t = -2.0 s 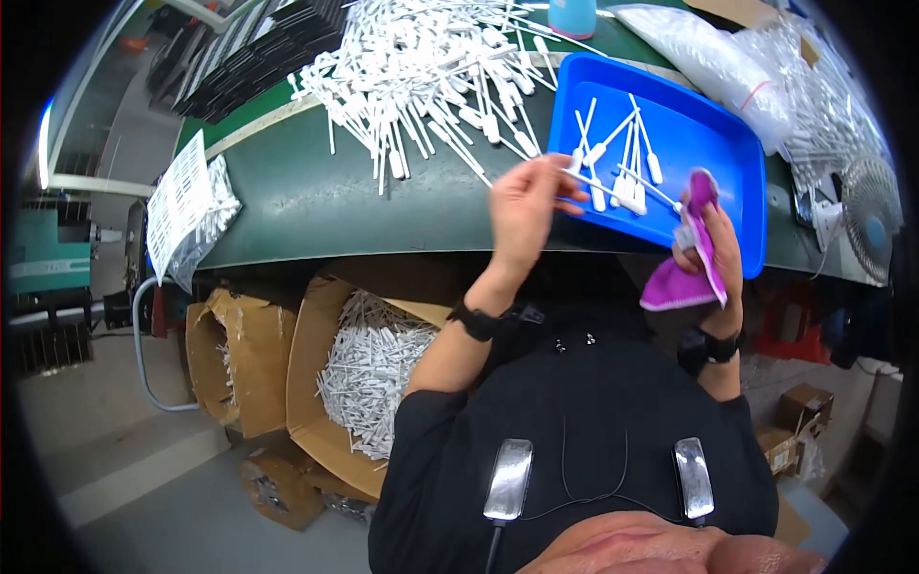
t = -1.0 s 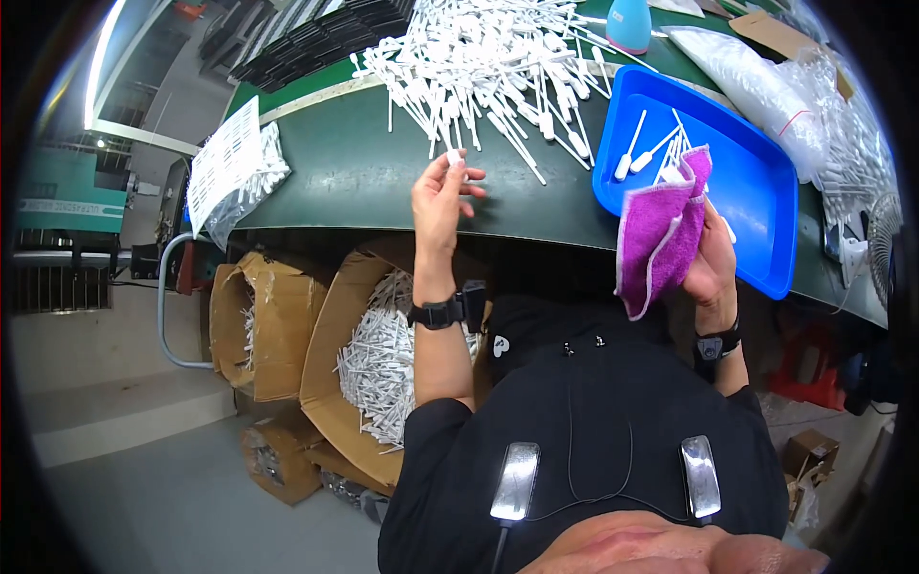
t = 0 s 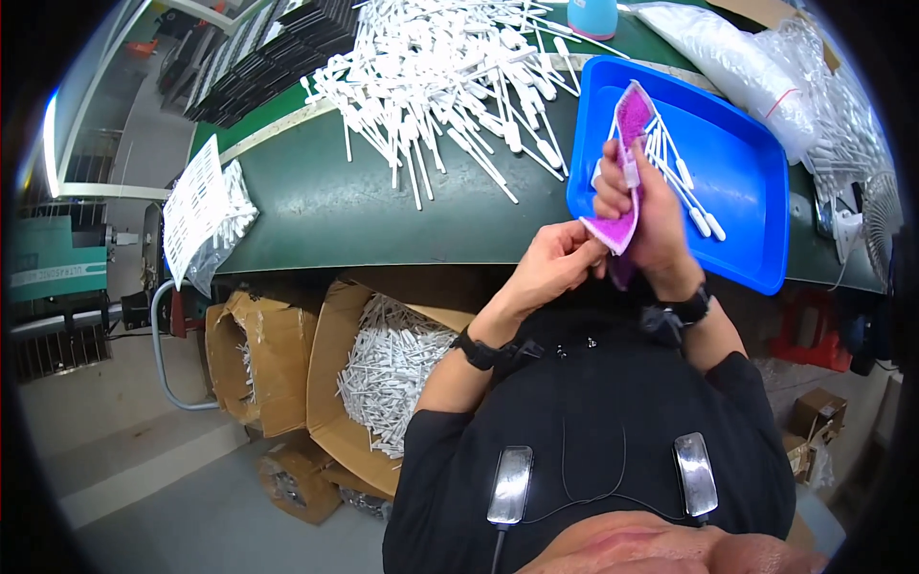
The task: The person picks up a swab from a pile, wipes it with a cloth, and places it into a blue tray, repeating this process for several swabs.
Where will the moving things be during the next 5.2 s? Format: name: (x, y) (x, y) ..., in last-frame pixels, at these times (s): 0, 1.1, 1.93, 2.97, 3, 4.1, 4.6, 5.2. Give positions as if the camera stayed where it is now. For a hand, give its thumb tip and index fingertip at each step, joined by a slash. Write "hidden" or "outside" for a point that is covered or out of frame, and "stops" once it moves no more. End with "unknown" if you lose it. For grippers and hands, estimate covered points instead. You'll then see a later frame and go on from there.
purple cloth: (623, 179) (586, 259) (747, 220) (703, 251) (704, 252) (589, 199) (607, 194) (700, 224)
white swab: (605, 247) (515, 187) (640, 185) hidden hidden hidden hidden hidden
white swab: hidden hidden hidden (401, 125) (403, 124) (451, 168) (555, 184) (630, 272)
left hand: (603, 243)/(608, 249) (490, 155)/(512, 158) (646, 211)/(625, 224) (416, 130)/(404, 129) (414, 132)/(401, 133) (453, 189)/(465, 179) (560, 212)/(561, 201) (638, 262)/(646, 267)
right hand: (649, 144)/(607, 135) (581, 238)/(559, 243) (798, 191)/(789, 172) (713, 204)/(697, 201) (714, 205)/(698, 202) (648, 165)/(596, 159) (651, 181)/(602, 173) (716, 197)/(698, 189)

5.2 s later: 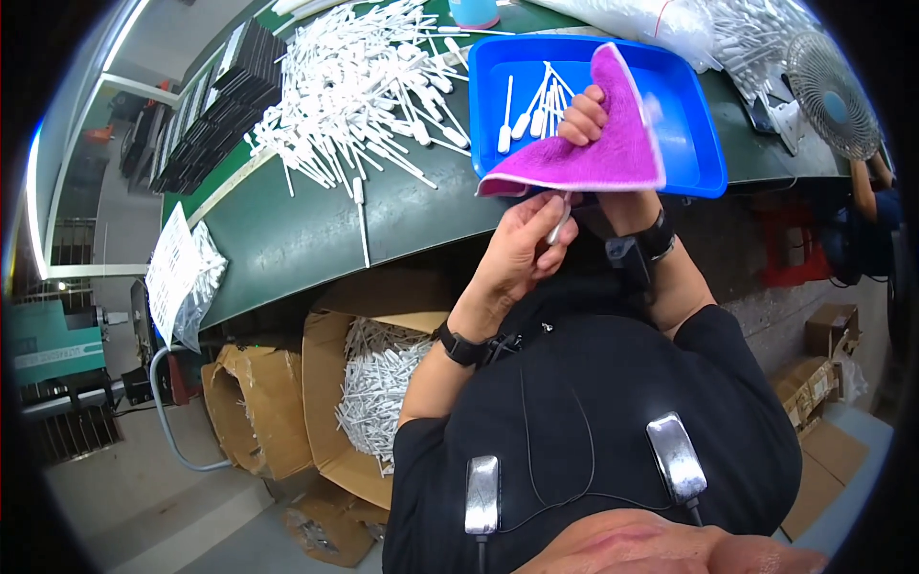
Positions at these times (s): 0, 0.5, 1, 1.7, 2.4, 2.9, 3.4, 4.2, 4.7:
purple cloth: (603, 143) (555, 129) (480, 199) (553, 194) (518, 193) (524, 193) (622, 133) (631, 120) (600, 123)
white swab: (561, 220) (425, 171) (415, 165) (509, 116) (464, 134) (472, 134) (604, 80) stops
white swab: (362, 221) (362, 221) (362, 221) (362, 221) (362, 221) (362, 221) (344, 204) (345, 193) (368, 175)
left hand: (554, 200)/(567, 204) (444, 158)/(460, 146) (408, 136)/(449, 117) (488, 92)/(504, 91) (444, 118)/(465, 115) (453, 119)/(471, 111) (360, 193)/(353, 201) (331, 212)/(333, 209) (364, 212)/(368, 200)
right hand: (610, 114)/(586, 111) (598, 95)/(557, 90) (475, 189)/(472, 180) (553, 145)/(531, 161) (507, 155)/(491, 166) (522, 149)/(507, 160) (619, 99)/(590, 97) (634, 94)/(604, 88) (610, 88)/(578, 76)

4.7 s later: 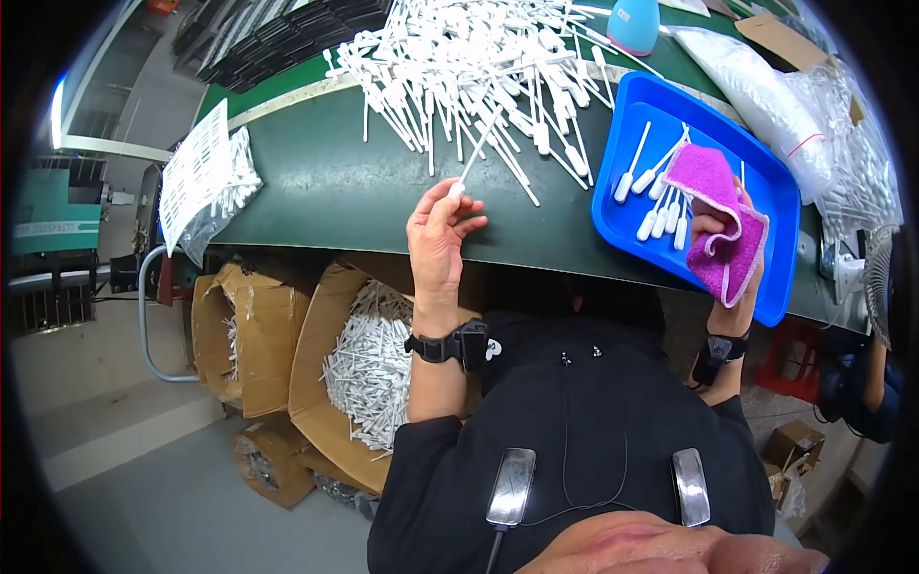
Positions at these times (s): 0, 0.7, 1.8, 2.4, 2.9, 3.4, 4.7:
purple cloth: (719, 222) (709, 227) (673, 186) (644, 182) (597, 213) (665, 279) (674, 229)
white swab: (472, 158) (458, 156) (632, 262) (618, 261) (586, 187) (623, 167) (678, 143)
left hand: (450, 195)/(457, 182) (445, 191)/(451, 179) (619, 258)/(630, 266) (612, 248)/(614, 275) (547, 163)/(564, 182) (581, 120)/(605, 137) (487, 162)/(515, 164)
right hand: (746, 200)/(721, 167) (736, 207)/(715, 174) (700, 165)/(674, 165) (667, 151)/(633, 140) (594, 219)/(569, 214) (667, 270)/(648, 252) (705, 182)/(683, 188)

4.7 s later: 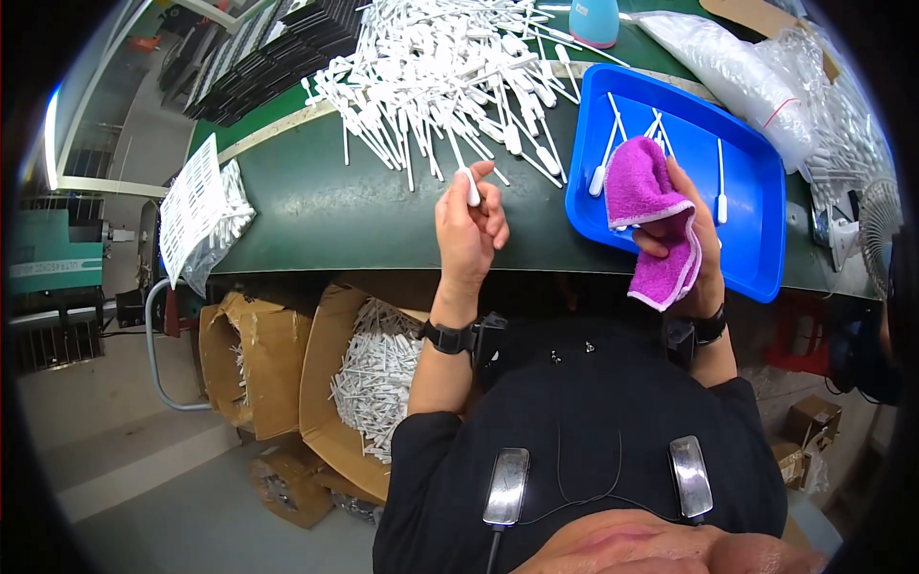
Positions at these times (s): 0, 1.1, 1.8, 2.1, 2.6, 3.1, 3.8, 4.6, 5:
purple cloth: (650, 215) (623, 189) (545, 191) (578, 217) (624, 230) (720, 205) (711, 207) (626, 198) (617, 189)
white swab: (462, 165) (580, 265) (548, 144) (525, 175) (572, 192) (686, 163) hidden hidden hidden
white swab: hidden hidden hidden hidden hidden (538, 155) (466, 166) (477, 176) (585, 270)
left hand: (460, 173)/(488, 171) (592, 247)/(587, 282) (582, 251)/(583, 246) (545, 189)/(549, 199) (536, 156)/(564, 170) (543, 153)/(523, 156) (486, 172)/(489, 184) (480, 191)/(504, 199) (589, 240)/(592, 268)
right hand: (677, 163)/(655, 173) (660, 145)/(638, 164) (584, 186)/(555, 174) (583, 208)/(562, 202) (620, 251)/(614, 243) (722, 189)/(722, 207) (769, 190)/(744, 163) (682, 162)/(642, 147) (653, 148)/(612, 147)

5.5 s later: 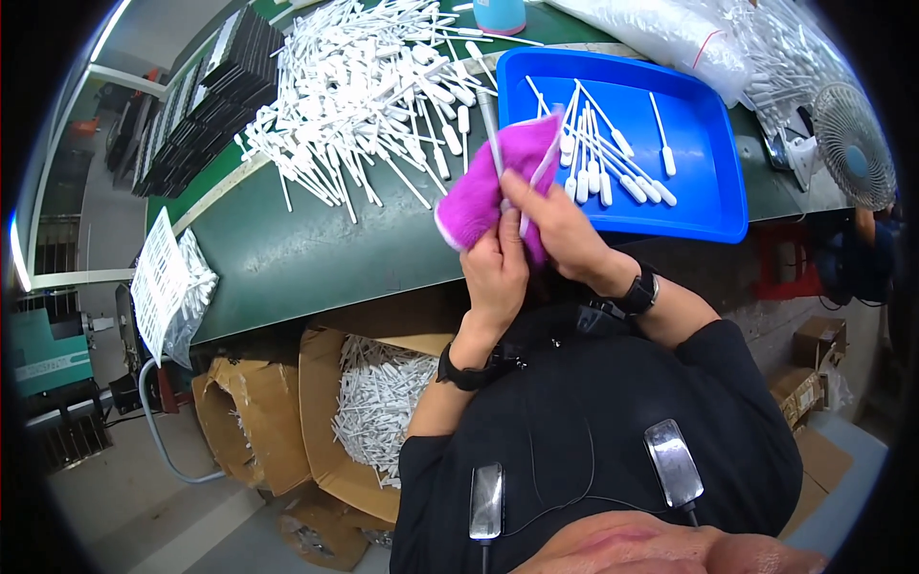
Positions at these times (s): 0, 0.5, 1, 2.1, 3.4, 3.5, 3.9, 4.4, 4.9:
purple cloth: (495, 184) (537, 243) (607, 240) (582, 211) (552, 176) (536, 180) (535, 237) (593, 278) (589, 237)
white swab: (495, 151) (494, 195) hidden hidden hidden hidden hidden hidden hidden
white swab: hidden hidden (470, 114) (418, 166) (529, 215) (522, 216) (508, 188) (558, 150) hidden
left hand: (525, 219)/(521, 212) (448, 161)/(472, 160) (508, 121)/(499, 118) (419, 203)/(426, 186) (547, 218)/(556, 236) (546, 215)/(554, 231) (502, 175)/(525, 197) (539, 103)/(550, 119) (444, 159)/(425, 170)
right hand: (527, 159)/(502, 154) (521, 213)/(500, 224) (609, 215)/(576, 204) (579, 160)/(557, 161) (589, 136)/(554, 142) (577, 137)/(539, 143) (536, 195)/(514, 202) (582, 270)/(557, 268) (585, 192)/(562, 196)

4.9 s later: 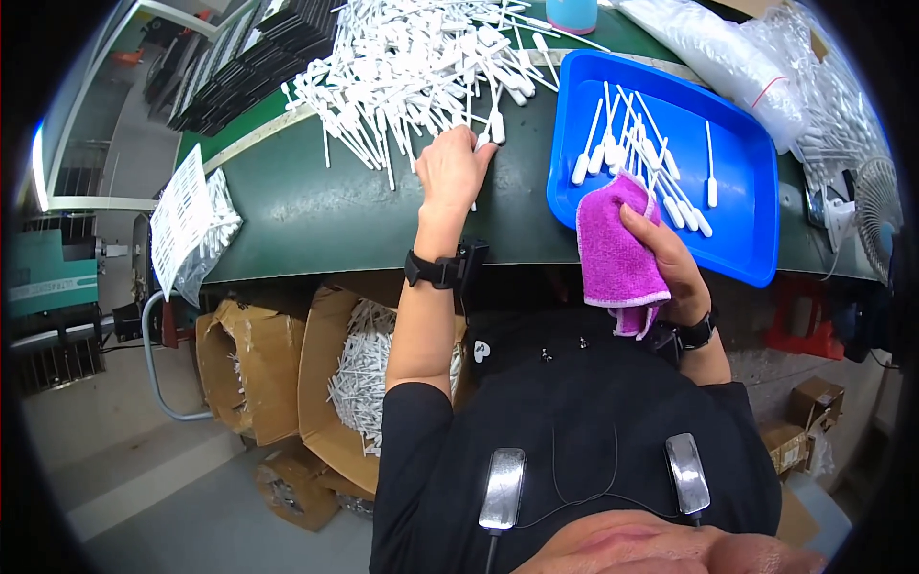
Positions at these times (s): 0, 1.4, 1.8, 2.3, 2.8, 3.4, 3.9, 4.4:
purple cloth: (619, 251) (569, 195) (557, 202) (572, 255) (611, 288) (613, 253) (619, 246) (602, 239)
white swab: (484, 133) (565, 233) (589, 138) (532, 191) (602, 165) hidden hidden hidden
white swab: hidden hidden hidden hidden hidden (462, 120) (429, 148) (428, 154)
left hand: (489, 146)/(468, 154) (569, 225)/(581, 236) (578, 251)/(582, 242) (523, 172)/(544, 194) (569, 110)/(573, 125) (468, 128)/(451, 124) (442, 157)/(439, 157) (430, 186)/(438, 166)
right hand: (624, 206)/(600, 205) (634, 158)/(592, 154) (594, 153)/(567, 157) (562, 210)/(534, 211) (605, 249)/(583, 253) (610, 202)/(587, 201) (621, 193)/(597, 195) (601, 187)/(576, 187)

